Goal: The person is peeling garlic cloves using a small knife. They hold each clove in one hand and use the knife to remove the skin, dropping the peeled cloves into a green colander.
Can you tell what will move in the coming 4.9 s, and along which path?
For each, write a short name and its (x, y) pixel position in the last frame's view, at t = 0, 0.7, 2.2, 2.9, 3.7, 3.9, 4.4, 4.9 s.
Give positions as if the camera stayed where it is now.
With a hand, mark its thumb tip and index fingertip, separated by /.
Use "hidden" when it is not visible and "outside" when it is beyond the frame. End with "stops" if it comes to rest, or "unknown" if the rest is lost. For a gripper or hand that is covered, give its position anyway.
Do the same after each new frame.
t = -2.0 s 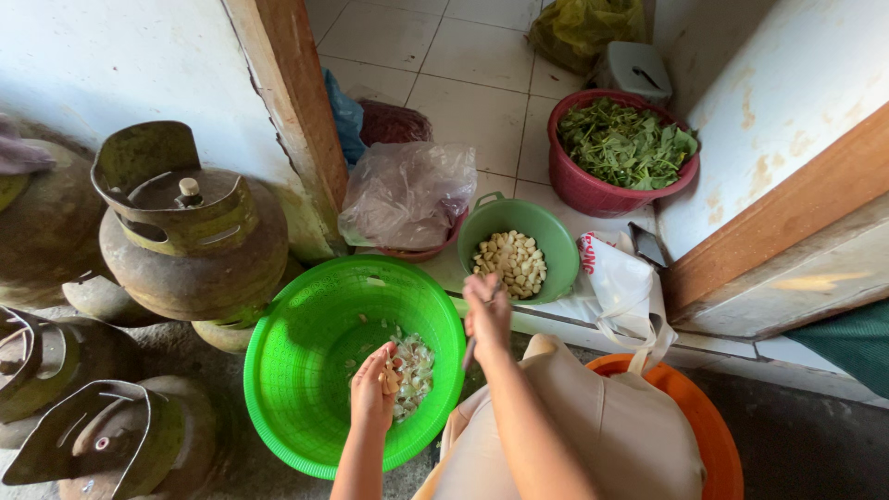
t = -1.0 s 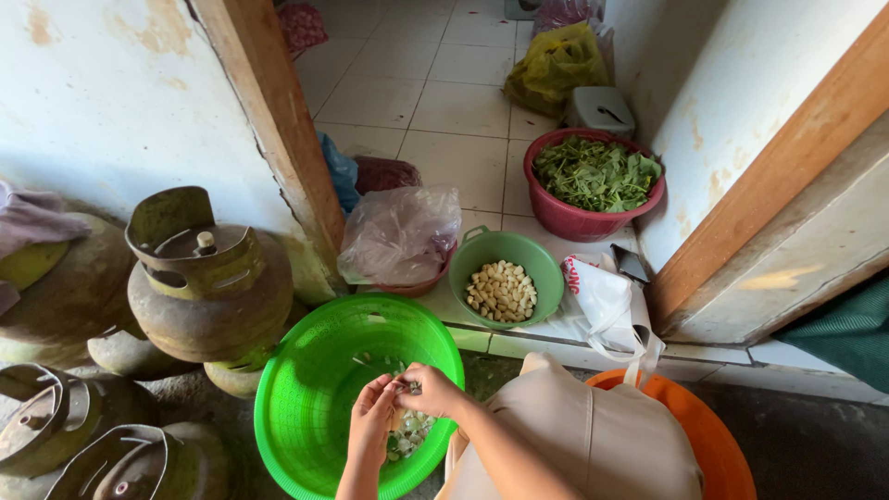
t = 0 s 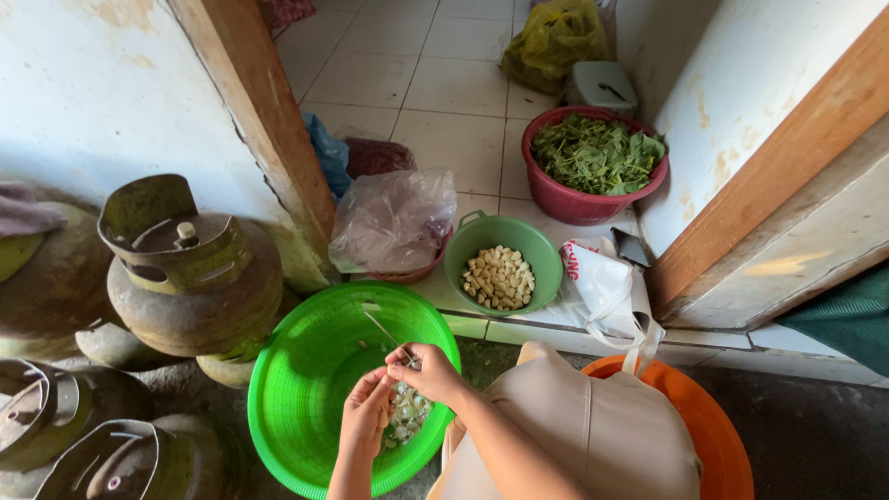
small knife: (397, 346) (384, 368) (383, 362) (385, 365) (391, 359) (391, 362) (391, 361) (388, 352)
garlic clove: (390, 375) (378, 367) (388, 365) (382, 364) (382, 357) stops
left hand: (386, 378)/(389, 373) (376, 371)/(380, 363) (381, 364)/(386, 363) (384, 367)/(380, 360) (383, 362)/(383, 353) (382, 364)/(382, 352) (375, 362)/(384, 351) (374, 361)/(377, 352)

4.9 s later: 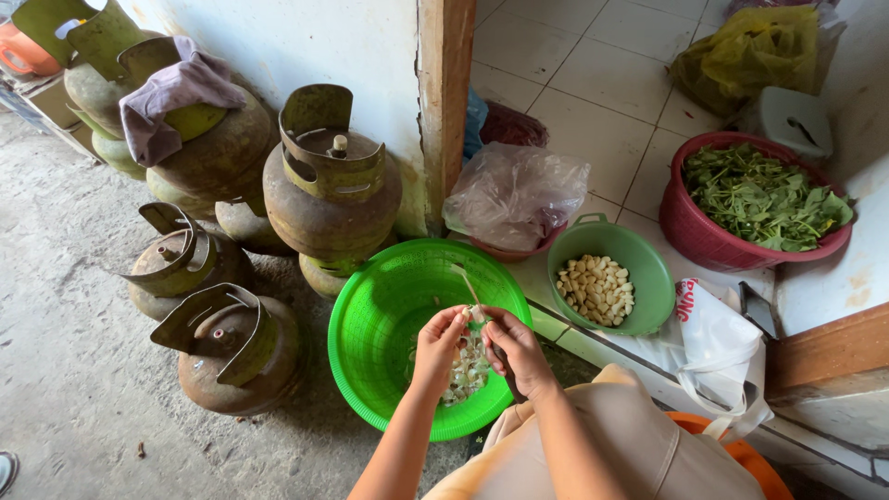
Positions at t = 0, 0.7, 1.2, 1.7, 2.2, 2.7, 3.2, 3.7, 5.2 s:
small knife: (482, 314) (477, 319) (485, 326) (493, 318) (502, 323) (548, 326) (510, 333) (496, 336) (475, 322)
garlic clove: (468, 314) (470, 318) (471, 320) (454, 320) (457, 330) (532, 302) hidden hidden hidden
garlic clove: hidden hidden hidden hidden hidden hidden (471, 343) (466, 347) (474, 326)
left hand: (463, 317)/(468, 310) (467, 320)/(469, 316) (461, 318)/(472, 319) (446, 318)/(456, 324) (448, 328)/(457, 334) (476, 325)/(486, 321) (461, 320)/(476, 314) (462, 329)/(475, 318) (470, 328)/(467, 328)
right hand: (490, 324)/(479, 311) (484, 327)/(473, 316) (490, 324)/(475, 316) (491, 322)/(480, 321) (485, 331)/(488, 328) (529, 304)/(536, 306) (490, 333)/(488, 320) (478, 339)/(484, 339) (483, 326)/(483, 336)

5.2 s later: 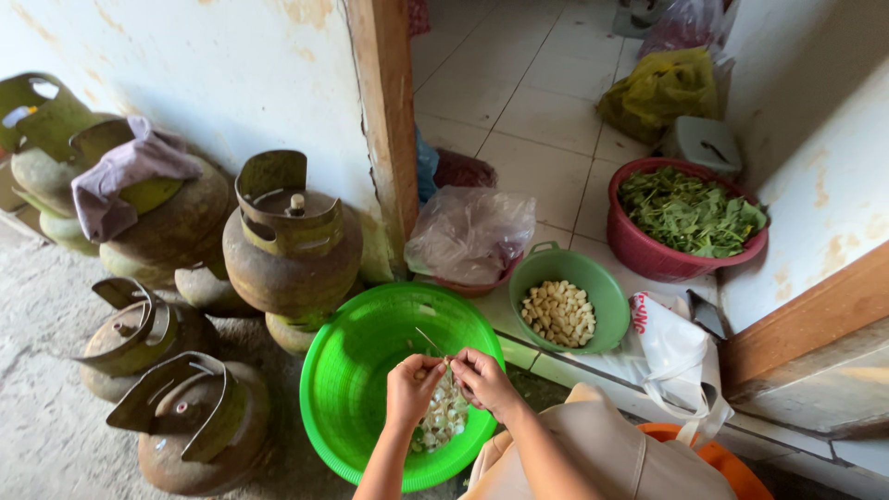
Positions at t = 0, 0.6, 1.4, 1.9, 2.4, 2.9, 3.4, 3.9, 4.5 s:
small knife: (446, 358) (444, 352) (458, 351) (449, 356) (470, 349) (451, 363) stops
left hand: (443, 365)/(439, 366) (439, 358)/(437, 360) (445, 356)/(449, 354) (436, 356)/(445, 365) (456, 377)/(453, 365) (447, 364)/(444, 359) (447, 362)/(447, 355) (443, 359)/(448, 355) (435, 358)/(439, 357)
right hand: (455, 362)/(456, 371) (455, 362)/(447, 361) (466, 353)/(467, 362) (459, 361)/(462, 368) (477, 352)/(475, 359) (460, 369)/(449, 361) stops

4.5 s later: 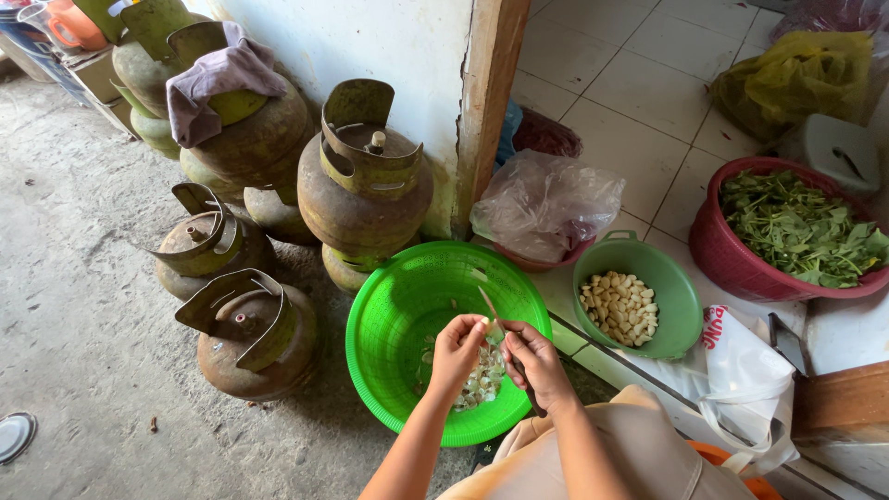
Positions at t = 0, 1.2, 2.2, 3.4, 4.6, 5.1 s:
small knife: (503, 331) (582, 352) (504, 330) (522, 325) (492, 329) (488, 325)
right hand: (509, 335)/(497, 326) (589, 309)/(609, 311) (499, 340)/(491, 348) (499, 334)/(503, 329) (497, 339)/(496, 344) (501, 341)/(493, 344)

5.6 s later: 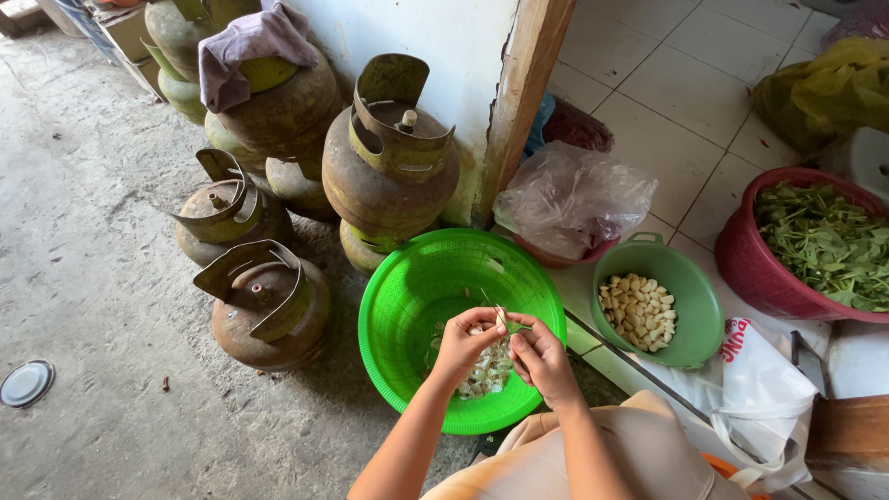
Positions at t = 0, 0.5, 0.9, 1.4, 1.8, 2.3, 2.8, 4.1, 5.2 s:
small knife: (503, 319) (511, 319) (520, 326) (520, 326) (539, 321) (507, 320) (533, 316) (596, 349) (524, 325)
garlic clove: hidden hidden hidden hidden hidden hidden hidden (487, 346) (499, 328)
left hand: (504, 328)/(504, 314) (509, 326)/(507, 313) (496, 314)/(506, 308) (498, 317)/(504, 312) (481, 313)/(489, 303) (499, 323)/(501, 318) (481, 315)/(492, 312) (487, 319)/(503, 326) (509, 327)/(499, 311)
right hand: (515, 338)/(507, 320) (518, 333)/(508, 317) (527, 331)/(514, 315) (525, 329)/(514, 314) (544, 319)/(530, 320) (517, 333)/(504, 319) (537, 323)/(528, 309) (594, 308)/(604, 312) (511, 332)/(505, 330)

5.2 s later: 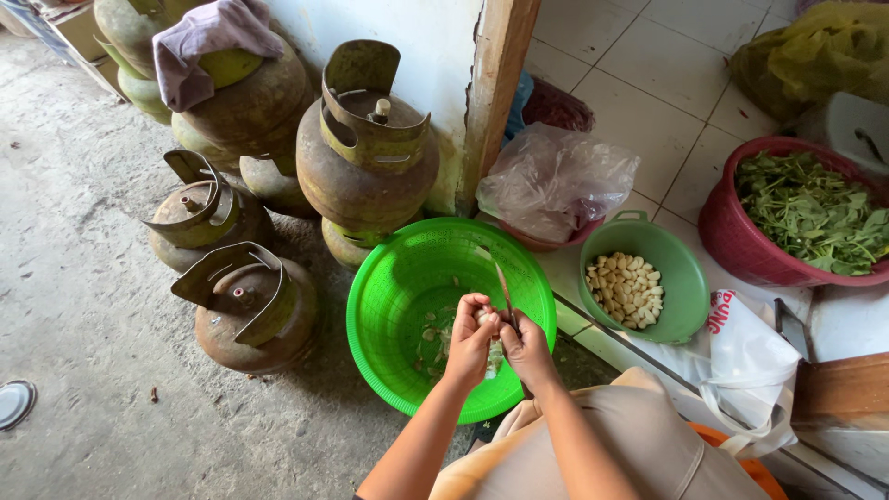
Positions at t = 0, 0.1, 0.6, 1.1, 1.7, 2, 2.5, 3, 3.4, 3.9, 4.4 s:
small knife: (511, 314) (505, 311) (539, 307) (500, 311) (480, 318) (485, 317) (488, 310) (491, 321) (519, 308) (489, 309) (501, 317)
left hand: (496, 317)/(486, 301) (498, 317)/(485, 303) (476, 297)/(477, 287) (472, 308)/(475, 301) (469, 312)/(472, 318) (474, 313)/(477, 319) (486, 320)/(492, 319) (485, 316)/(487, 322) (488, 327)/(490, 312) (490, 320)/(488, 310) (477, 306)/(485, 300)
right hand: (499, 321)/(493, 320) (498, 323)/(493, 325) (527, 313)/(520, 311) (495, 324)/(495, 305) (486, 332)/(482, 308) (489, 329)/(485, 312) (496, 324)/(494, 325) (499, 329)/(498, 333) (522, 312)/(516, 309) (500, 327)/(489, 315) (507, 322)/(493, 310)

